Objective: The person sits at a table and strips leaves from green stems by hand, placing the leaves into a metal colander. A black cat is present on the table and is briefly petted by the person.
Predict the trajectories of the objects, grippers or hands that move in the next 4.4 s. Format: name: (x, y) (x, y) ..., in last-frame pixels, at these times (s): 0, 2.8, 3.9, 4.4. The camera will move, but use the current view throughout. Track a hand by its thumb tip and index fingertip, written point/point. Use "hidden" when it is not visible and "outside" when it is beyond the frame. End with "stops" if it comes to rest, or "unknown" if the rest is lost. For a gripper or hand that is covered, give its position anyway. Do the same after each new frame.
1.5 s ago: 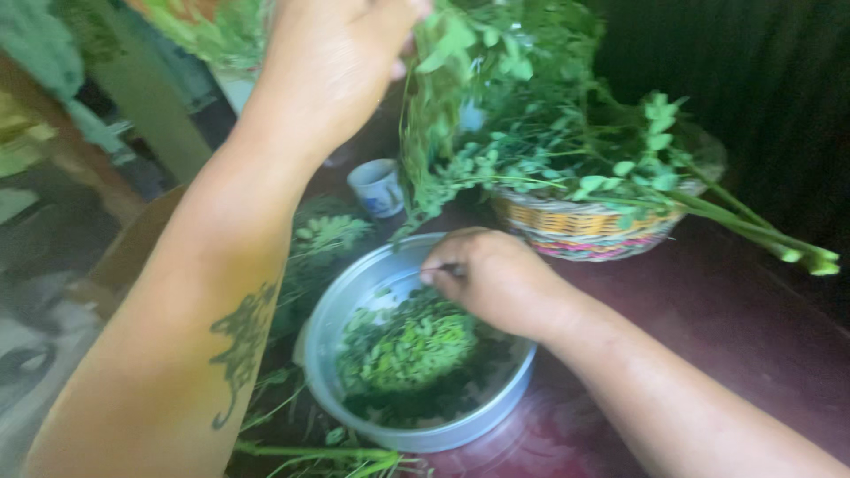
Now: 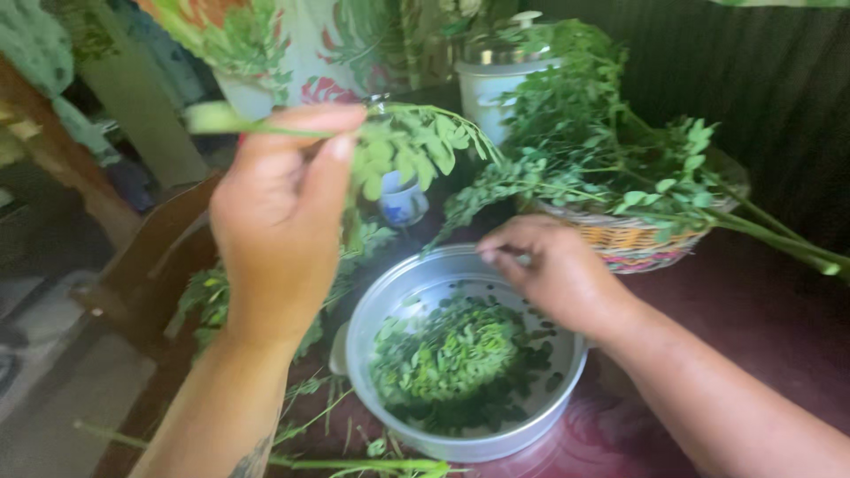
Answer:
large bunch of moringa branches: (598, 153) (473, 44) (511, 130) (504, 147)
small leafy moringa sprig: (385, 139) hidden (177, 320) (177, 320)
left hand: (346, 140)/(349, 119) outside/(484, 3) (571, 233)/(577, 222) (608, 224)/(614, 218)
right hand: (495, 258)/(485, 248) (624, 140)/(619, 103) (651, 103)/(639, 98) (666, 114)/(668, 99)

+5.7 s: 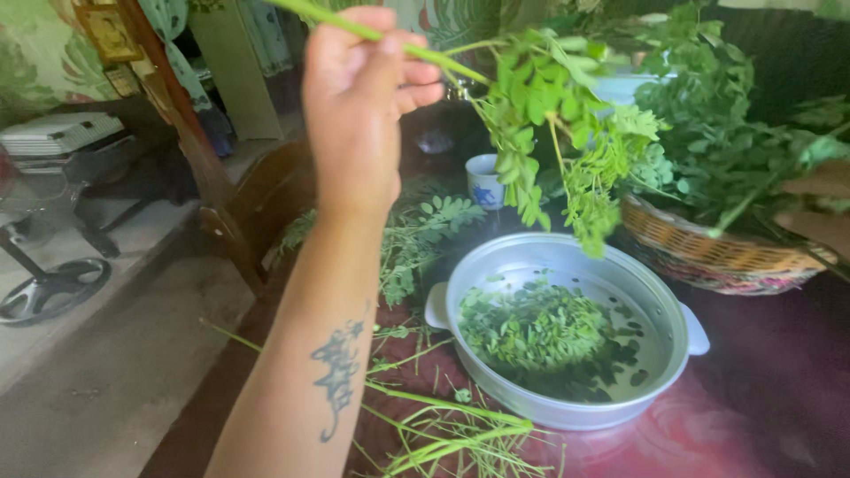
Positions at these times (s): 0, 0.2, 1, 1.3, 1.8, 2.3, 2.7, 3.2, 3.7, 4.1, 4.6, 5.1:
leafy moringa sprig with a long stem: (538, 113) (532, 157) (497, 187) (500, 166) (479, 180) (470, 186) (475, 187) (471, 195) stops
large bunch of moringa branches: (730, 139) (594, 120) stops
left hand: (389, 39)/(383, 17) (450, 39)/(458, 17) (470, 74)/(484, 35) (473, 116)/(461, 116) (456, 143)/(456, 154) (443, 137)/(448, 131) (450, 141)/(452, 134) (453, 155)/(454, 137) (455, 163)/(460, 140) (459, 154)/(460, 138) (461, 156)/(458, 138) (454, 155)/(454, 134)
right hand: (759, 207)/(760, 180) (722, 149)/(713, 117) (522, 155)/(509, 140) (525, 110)/(518, 100) (494, 125)/(492, 101) (490, 129)/(471, 130) (479, 154)/(473, 142) (478, 160)/(471, 154) (490, 167)/(483, 160) (490, 165)/(482, 141) (487, 178)/(475, 132) (487, 189)/(468, 148)

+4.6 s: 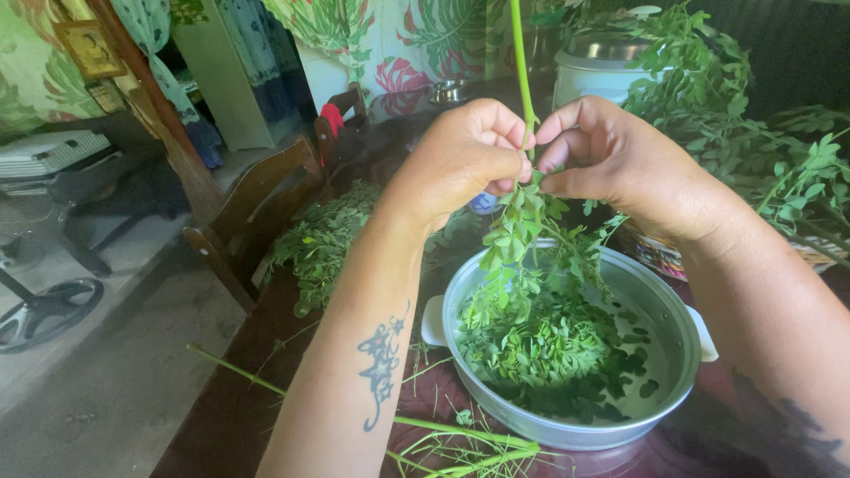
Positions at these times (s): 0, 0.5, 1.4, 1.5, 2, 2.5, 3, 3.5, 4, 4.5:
left hand: (527, 165)/(525, 146) (519, 163)/(520, 142) (525, 170)/(513, 153) (521, 166)/(507, 150) (522, 167)/(511, 149) (523, 170)/(517, 149) (519, 166)/(513, 146) stops
right hand: (551, 189)/(541, 142) (551, 201)/(534, 157) (550, 179)/(543, 176) (549, 180)/(544, 178) (540, 185)/(539, 156) (541, 197)/(534, 158) (548, 199)/(538, 161) (538, 212)/(525, 166) (558, 191)/(549, 188) (557, 196)/(550, 197)

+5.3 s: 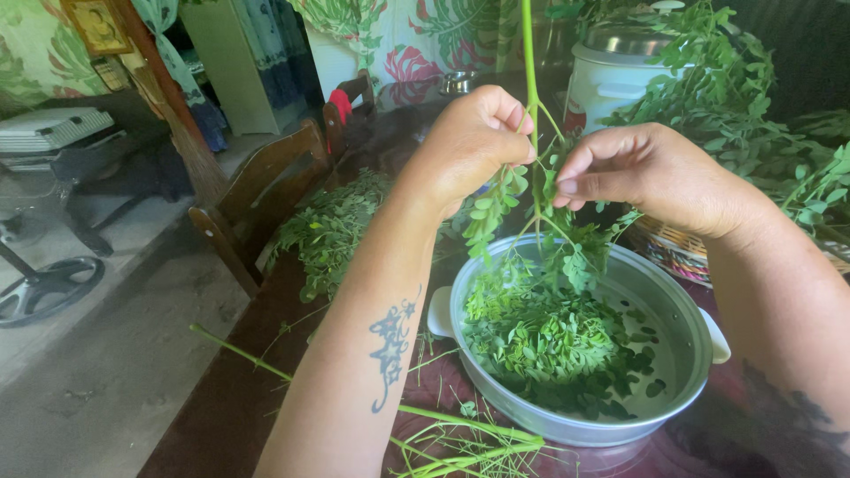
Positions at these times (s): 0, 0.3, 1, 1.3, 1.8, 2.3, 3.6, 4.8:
left hand: (532, 152)/(527, 131) (534, 154)/(529, 131) (531, 150)/(526, 126) (529, 151)/(524, 129) (534, 135)/(528, 138) (541, 160)/(540, 140) stops
right hand: (575, 187)/(563, 188) (576, 180)/(561, 174) (564, 193)/(551, 187) (569, 186)/(555, 185) (559, 198)/(531, 190) (575, 146)/(553, 167) (566, 176)/(552, 170) (552, 188)/(539, 183)

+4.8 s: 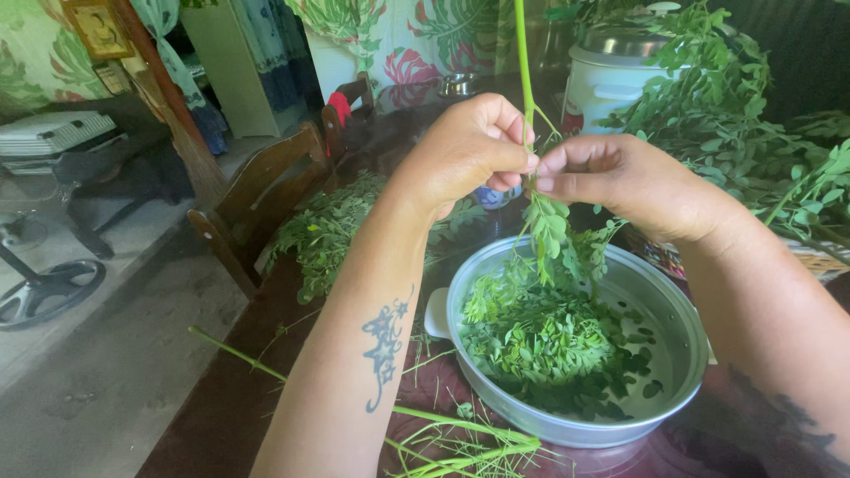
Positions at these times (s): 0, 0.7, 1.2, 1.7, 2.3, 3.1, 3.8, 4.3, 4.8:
right hand: (549, 189)/(536, 185) (551, 201)/(541, 194) (545, 201)/(534, 193) (549, 212)/(530, 201) (562, 192)/(546, 181) (555, 202)/(542, 198) (550, 206)/(536, 198) (561, 201)/(549, 192) (556, 219)/(544, 213)

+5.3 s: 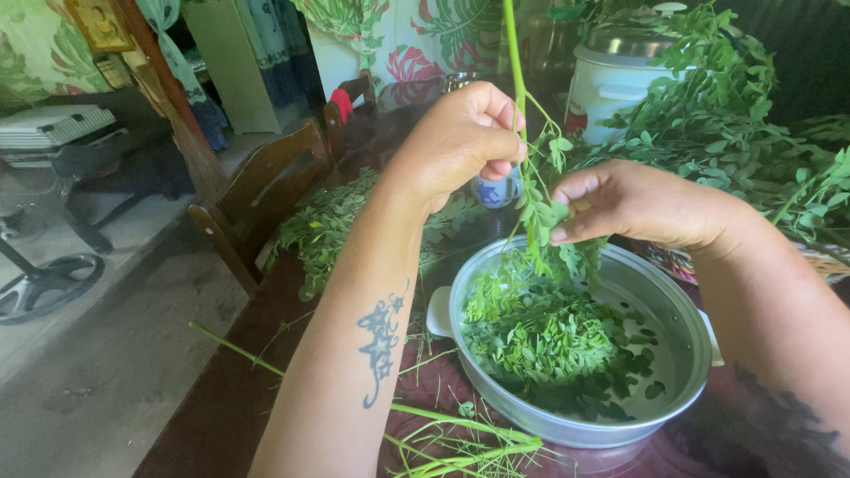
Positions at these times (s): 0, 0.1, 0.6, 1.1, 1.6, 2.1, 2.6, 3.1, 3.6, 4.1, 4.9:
left hand: (524, 148)/(519, 127) (519, 146)/(513, 126) (525, 152)/(520, 131) (522, 155)/(524, 138) (528, 157)/(535, 134) (535, 180)/(543, 131) (542, 179)/(543, 145) (534, 180)/(545, 143) (528, 177)/(539, 138) (532, 174)/(542, 134) (532, 170)/(541, 131)
right hand: (558, 241)/(564, 228) (558, 242)/(561, 231) (558, 225)/(541, 232) (563, 226)/(553, 220) (559, 209)/(537, 203) (562, 196)/(545, 194) (556, 202)/(542, 196) (557, 197)/(544, 194) (565, 200)/(551, 195) (555, 190)/(543, 185) (564, 204)/(541, 192)

